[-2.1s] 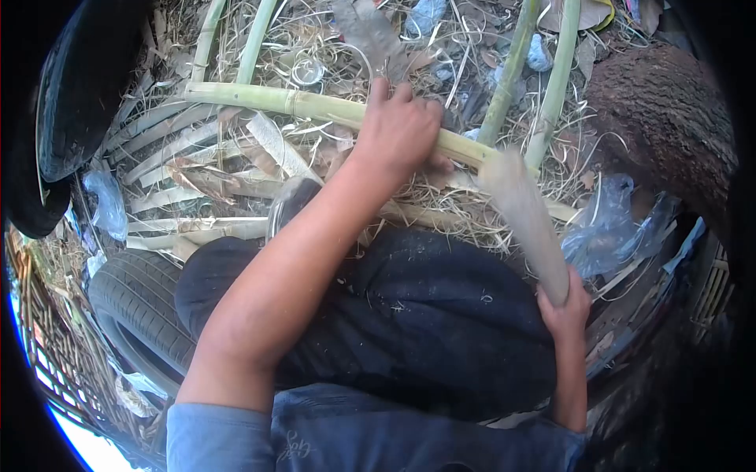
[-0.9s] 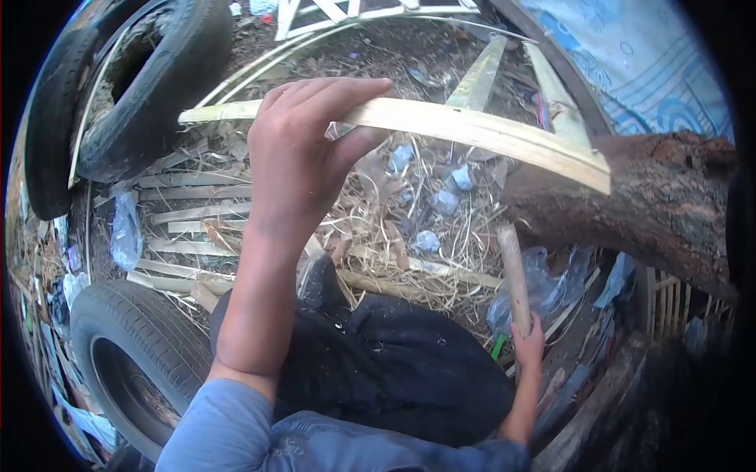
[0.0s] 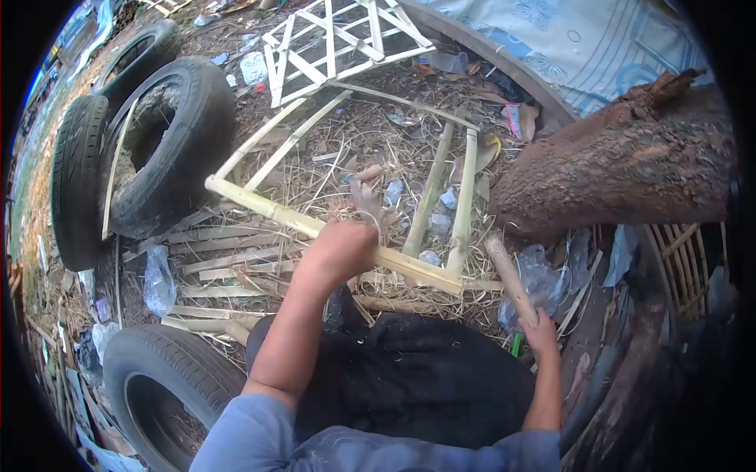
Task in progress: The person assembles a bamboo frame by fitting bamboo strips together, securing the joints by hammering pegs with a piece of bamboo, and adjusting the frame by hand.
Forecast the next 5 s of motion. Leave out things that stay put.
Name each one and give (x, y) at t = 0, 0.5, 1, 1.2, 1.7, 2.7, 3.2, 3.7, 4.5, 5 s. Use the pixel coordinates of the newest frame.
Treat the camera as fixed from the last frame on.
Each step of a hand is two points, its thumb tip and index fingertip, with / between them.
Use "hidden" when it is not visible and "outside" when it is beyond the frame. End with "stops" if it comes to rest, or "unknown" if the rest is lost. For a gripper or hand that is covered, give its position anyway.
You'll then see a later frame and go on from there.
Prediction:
green bamboo strip frame: (354, 171) (374, 193) (382, 218) (385, 217) (378, 214) (368, 204) (373, 206) (375, 214) (371, 215) (366, 213)
thick brown bamboo stick: (513, 281) (517, 277) (503, 288) (503, 297) (495, 296) stops
left hand: (363, 260)/(365, 246) (364, 281)/(375, 262) (359, 313)/(363, 305) (363, 317)/(369, 305) (363, 322)/(373, 299) (371, 321)/(380, 294) (372, 322)/(380, 296) (369, 320)/(379, 292) (363, 323)/(372, 295) (372, 323)/(381, 297)
right hand: (520, 321)/(535, 311) (523, 319)/(539, 307) (507, 339)/(523, 324) (510, 315)/(525, 300) (437, 254)/(461, 230) (413, 245)/(436, 225) (418, 245)/(445, 225) (468, 302)/(482, 285) (446, 302)/(452, 288) (449, 298)/(454, 285)

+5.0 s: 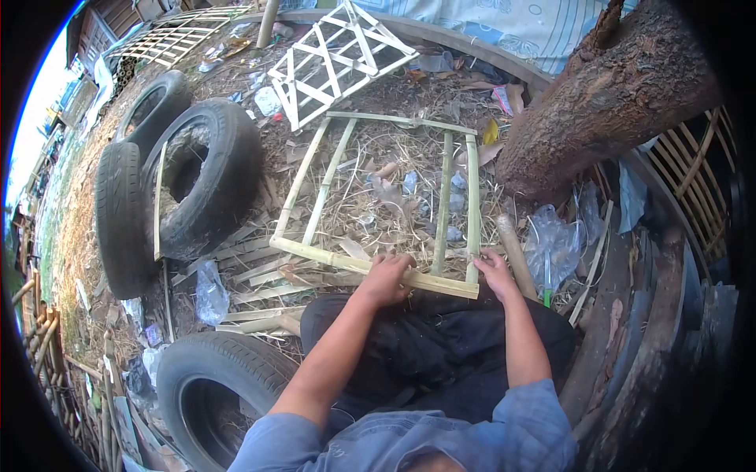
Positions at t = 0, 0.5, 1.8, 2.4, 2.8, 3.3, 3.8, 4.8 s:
green bamboo strip frame: (387, 198) (397, 196) (405, 198) (404, 199) (403, 197) stops
left hand: (407, 289)/(412, 264) (404, 272)/(409, 259) (405, 268)/(406, 257) (405, 261)/(399, 261) (400, 263)/(399, 256) (402, 263)/(401, 258) (402, 263)/(401, 257) (425, 241)/(394, 218)
right hand: (473, 260)/(476, 250) (469, 262)/(475, 249) (465, 265)/(469, 253) (466, 265)/(471, 252) (466, 265)/(470, 252) (466, 265)/(471, 252) (466, 266)/(471, 253) (456, 277)/(452, 262)

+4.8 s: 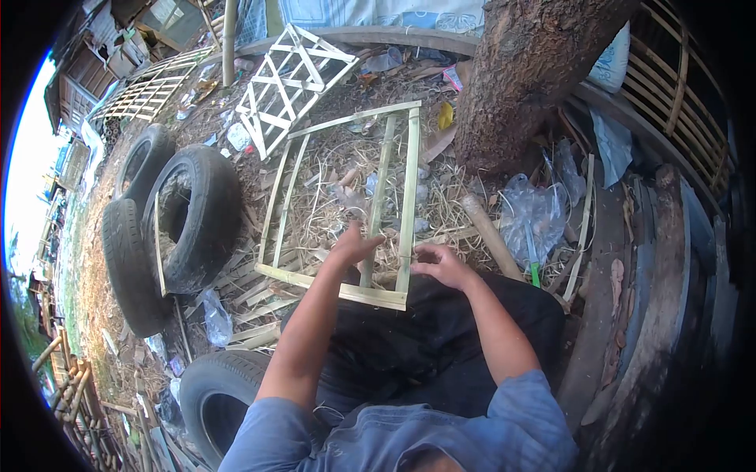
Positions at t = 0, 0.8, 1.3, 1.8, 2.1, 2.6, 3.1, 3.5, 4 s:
green bamboo strip frame: (345, 203) (300, 211) (295, 248) (313, 289) (302, 294) (336, 288) (336, 266) (320, 209) (317, 186)
left hand: (381, 238)/(352, 221) (296, 243)/(285, 223) (281, 315)/(275, 299) (302, 370)/(300, 360) (338, 390)/(322, 371) (253, 358)/(242, 359) (274, 318)/(264, 329) (244, 236)/(219, 223) (313, 327)/(295, 309)
right hand: (412, 268)/(409, 254) (304, 351)/(280, 302) (316, 374)/(292, 334) (374, 276)/(368, 263) (388, 300)/(389, 272) (449, 327)/(444, 297) (468, 314)/(458, 285) (429, 246)/(427, 226) (354, 214)/(373, 203)

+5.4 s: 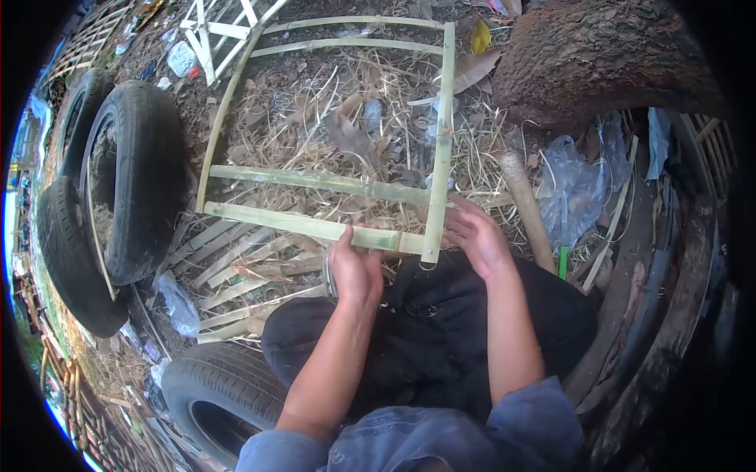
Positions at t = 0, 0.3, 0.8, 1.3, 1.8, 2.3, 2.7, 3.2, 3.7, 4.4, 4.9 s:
left hand: (345, 225)/(350, 216) (357, 223)/(356, 221) (369, 220)/(366, 221) (403, 223)/(394, 226) (414, 240)/(393, 241) (449, 240)/(432, 203) (423, 206)/(418, 168) (424, 198)/(419, 166) (416, 190)/(420, 170) (441, 213)/(439, 168) unknown
right hand: (464, 208)/(454, 195) (441, 192)/(432, 186) (456, 176)/(445, 172) (451, 180)/(448, 172) (448, 180)/(441, 177) (442, 181)/(442, 177) (441, 182)/(443, 177) (441, 184)/(450, 177) (442, 184)/(450, 178) (445, 186)/(456, 177) (273, 98)/(274, 94)

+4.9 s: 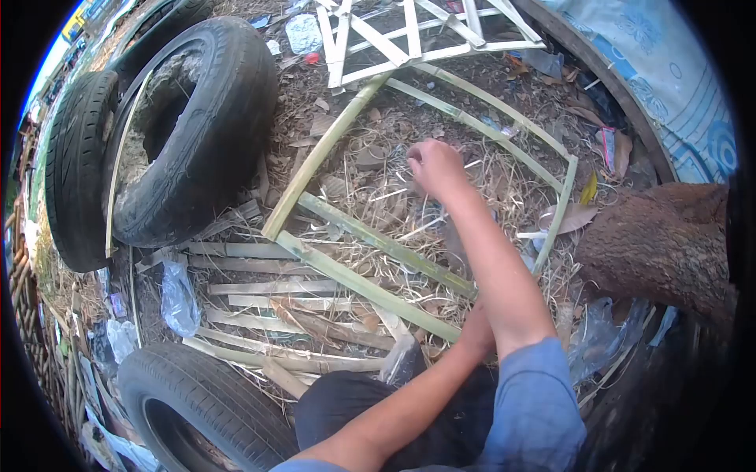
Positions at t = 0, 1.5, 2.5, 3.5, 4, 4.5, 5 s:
small thin nail: hidden hidden (534, 333) (517, 338) (521, 332) (530, 321) (524, 311)
right hand: (411, 158)/(412, 151) (567, 233)/(573, 227) (537, 335)/(536, 331) (523, 334)/(523, 328) (522, 331)/(524, 327) (530, 325)/(534, 320) (524, 314)/(536, 304)

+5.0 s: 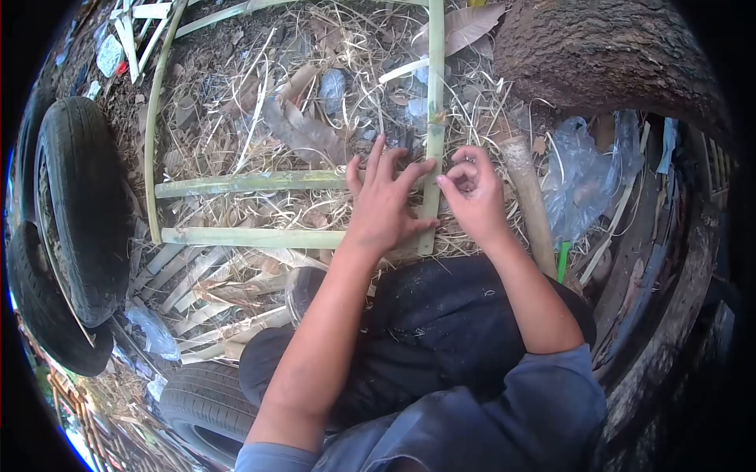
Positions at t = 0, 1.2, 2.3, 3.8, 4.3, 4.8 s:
left hand: (432, 223)/(431, 164) (426, 191)/(422, 181) (429, 192)/(425, 182) (430, 196)/(423, 172) (426, 193)/(423, 184) (425, 195)/(425, 186)
right hand: (442, 179)/(454, 158) (434, 186)/(438, 166) (437, 186)/(436, 176) (441, 191)/(439, 181) stops

